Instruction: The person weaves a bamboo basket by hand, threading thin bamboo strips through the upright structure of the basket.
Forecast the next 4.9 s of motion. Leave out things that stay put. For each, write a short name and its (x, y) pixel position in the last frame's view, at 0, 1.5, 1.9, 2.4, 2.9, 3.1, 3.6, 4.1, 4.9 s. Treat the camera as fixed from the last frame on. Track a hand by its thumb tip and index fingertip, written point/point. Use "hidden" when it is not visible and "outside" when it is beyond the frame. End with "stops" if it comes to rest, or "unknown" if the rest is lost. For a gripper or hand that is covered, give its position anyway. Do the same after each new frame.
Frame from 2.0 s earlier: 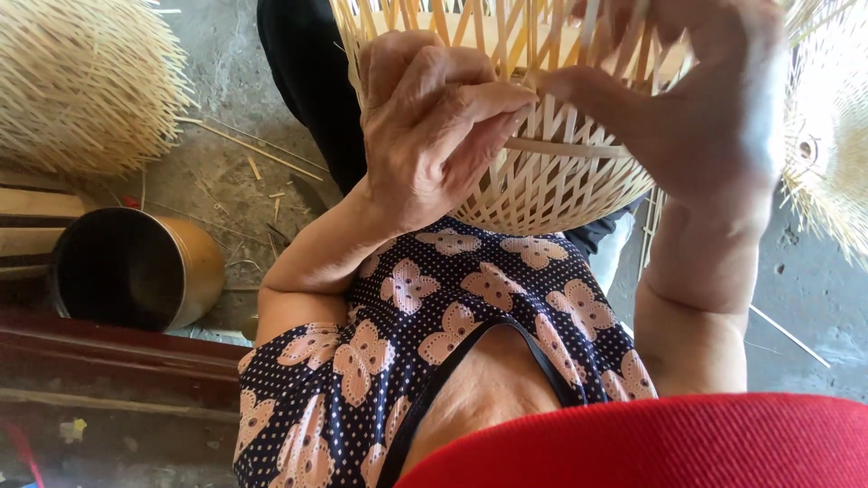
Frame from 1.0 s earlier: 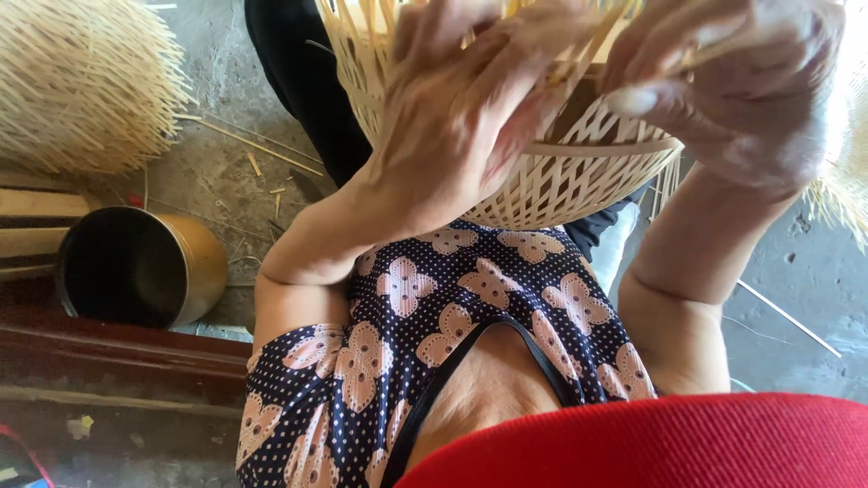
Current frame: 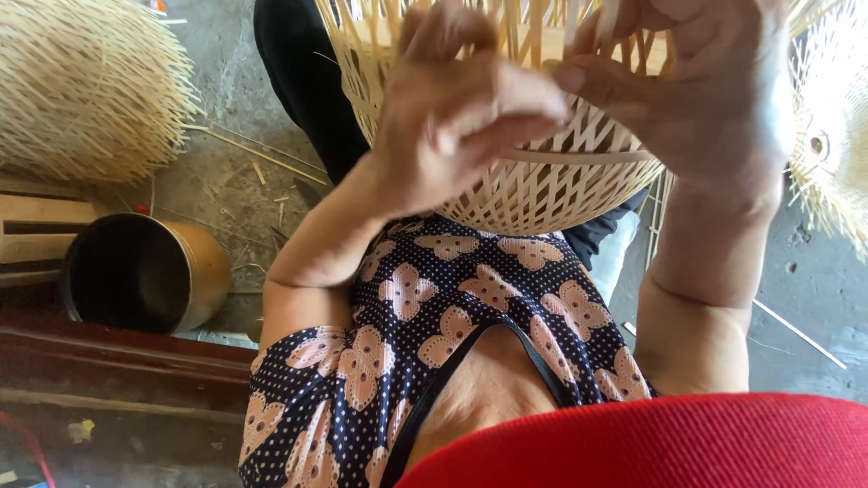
left hand: (558, 110)/(553, 104) (554, 97)/(550, 63) (545, 102)/(531, 89) (502, 66)/(489, 29) unknown
right hand: (574, 65)/(595, 41) (579, 111)/(596, 100) (601, 81)/(629, 43) (608, 40)/(612, 31) (608, 62)/(618, 41) (606, 62)/(618, 40) (597, 63)/(615, 35) (565, 57)/(597, 35) (595, 68)/(608, 47)

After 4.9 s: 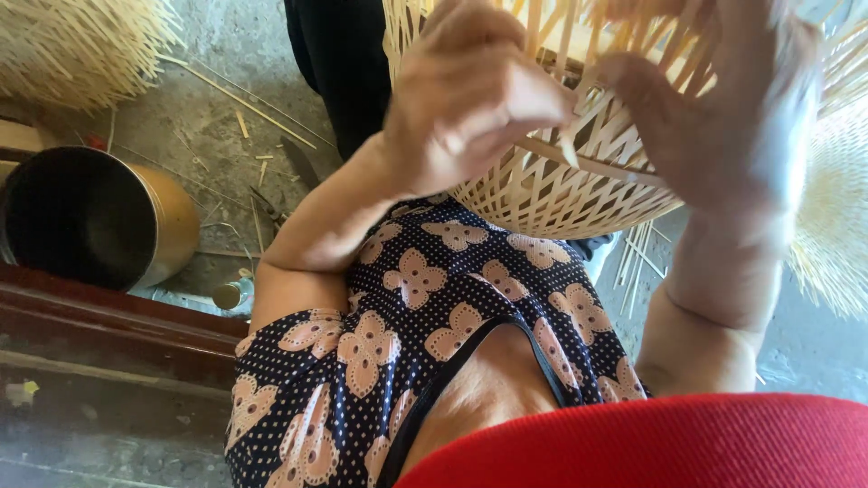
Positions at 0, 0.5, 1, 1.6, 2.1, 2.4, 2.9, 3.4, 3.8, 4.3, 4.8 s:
partly woven bamboo basket: (576, 111) (576, 105) (582, 99) (591, 80) (542, 66) (587, 61) (562, 70) (549, 82) (385, 102) (578, 85) (577, 94)
left hand: (567, 110)/(553, 106) (574, 81)/(567, 39) (564, 62)/(552, 50) (534, 66)/(520, 56) (406, 86)/(379, 85) (478, 89)/(436, 67) (460, 135)/outside (424, 137)/outside (270, 165)/(156, 97) (412, 9)/outside (393, 7)/outside
right hand: (649, 76)/(668, 57) (623, 69)/(660, 16) (606, 189)/(712, 117) (561, 231)/(648, 116) (490, 247)/(538, 119) (641, 167)/(753, 89) (714, 162)/(790, 58) (677, 135)/(745, 70) (548, 98)/(556, 32) (768, 160)/(800, 117) (778, 104)/(801, 62)

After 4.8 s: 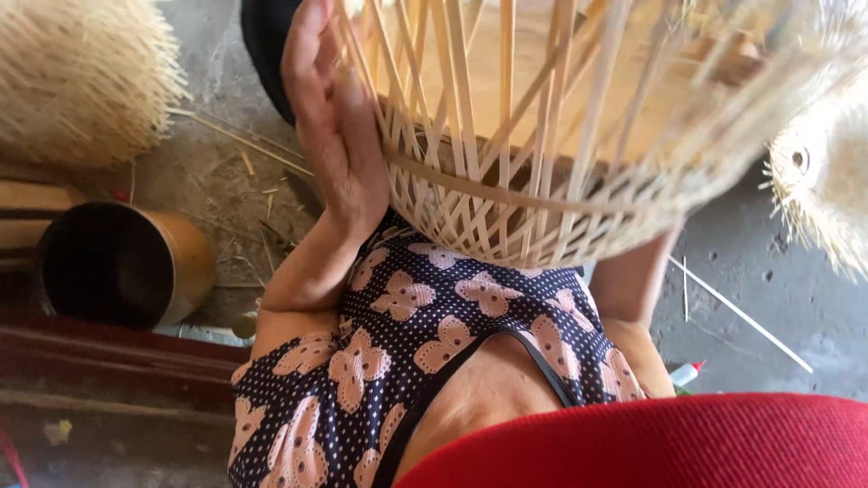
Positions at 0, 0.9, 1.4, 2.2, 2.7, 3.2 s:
partly woven bamboo basket: (542, 122) (527, 115) (528, 113) (527, 114) (524, 111) (529, 106)
left hand: (343, 84)/(322, 24) (488, 101)/(469, 87) (496, 82)/outside (532, 85)/outside (536, 93)/(549, 27) (542, 111)/outside
right hand: (765, 94)/(788, 44) (574, 103)/(612, 42) (534, 96)/(571, 62) (580, 86)/(586, 68) (576, 62)/(586, 52) (621, 81)/(631, 73)

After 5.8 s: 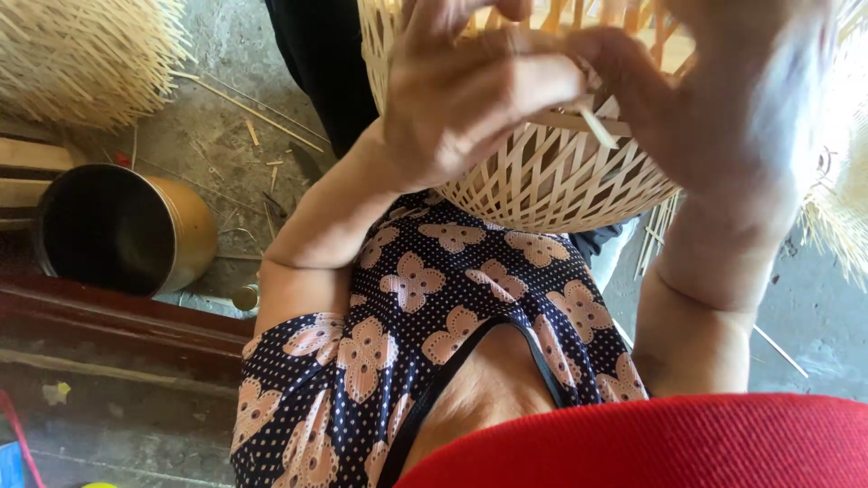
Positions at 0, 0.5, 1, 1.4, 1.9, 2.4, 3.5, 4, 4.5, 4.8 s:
partly woven bamboo basket: (556, 102) (553, 98) (595, 93) (575, 88) (578, 89) (572, 90) (566, 82) (561, 85) stops
left hand: (576, 96)/(569, 50) (497, 34)/outside (386, 15)/outside outside (583, 43)/(589, 3) (619, 64)/(613, 38) (635, 79)/(671, 59) (613, 65)/outside (599, 57)/outside (554, 127)/(547, 63)

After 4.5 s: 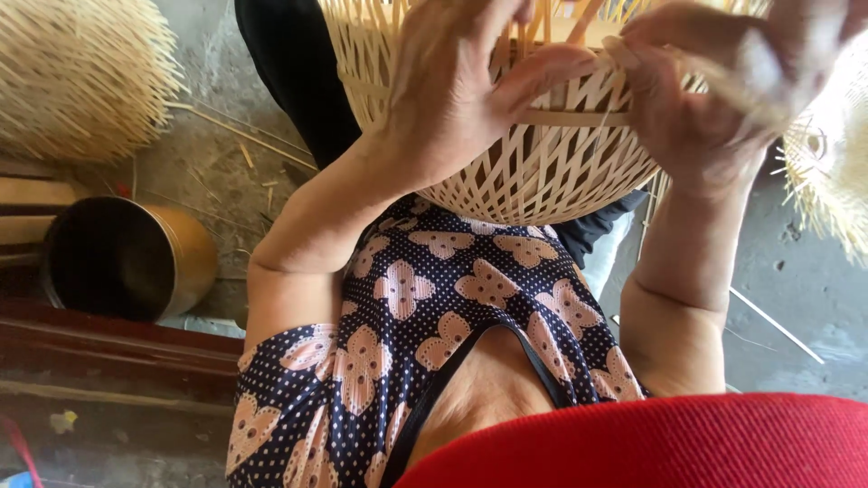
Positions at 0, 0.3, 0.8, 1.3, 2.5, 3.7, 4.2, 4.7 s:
left hand: (565, 66)/outside (524, 134)/(505, 77) (546, 41)/outside (548, 45)/outside (514, 43)/outside (539, 75)/(525, 62) (485, 44)/outside (507, 52)/(503, 3)
right hand: (620, 42)/(640, 24) (652, 45)/(651, 5) (593, 48)/outside unknown

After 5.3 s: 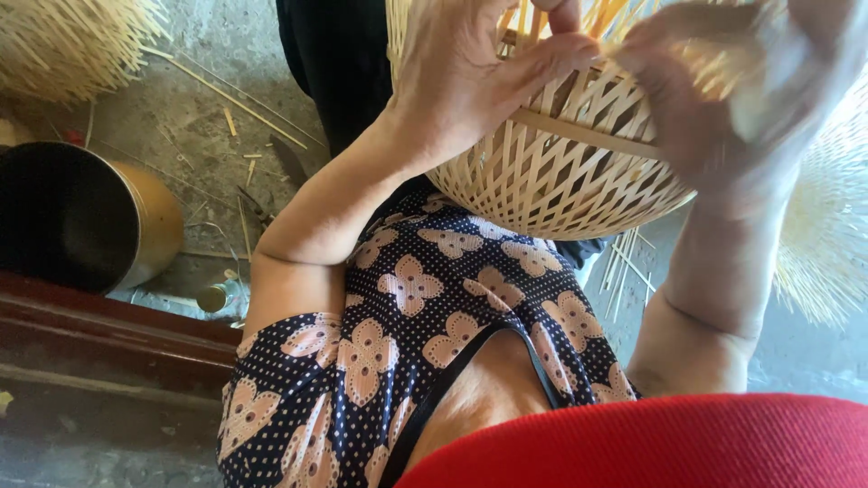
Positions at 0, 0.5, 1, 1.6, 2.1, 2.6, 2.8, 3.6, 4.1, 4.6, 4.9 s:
partly woven bamboo basket: (576, 106) (580, 105) (594, 99) (585, 96) (583, 101) (588, 108) (589, 107) (591, 103) (582, 101) (573, 104) (572, 99)
left hand: (586, 45)/(580, 12) (536, 105)/(535, 59) (398, 20)/outside (437, 19)/outside (571, 61)/(553, 47) (625, 55)/outside (617, 64)/(640, 47) (624, 55)/(668, 5) (665, 104)/(694, 69) (643, 102)/(665, 86) (639, 84)/(677, 70)

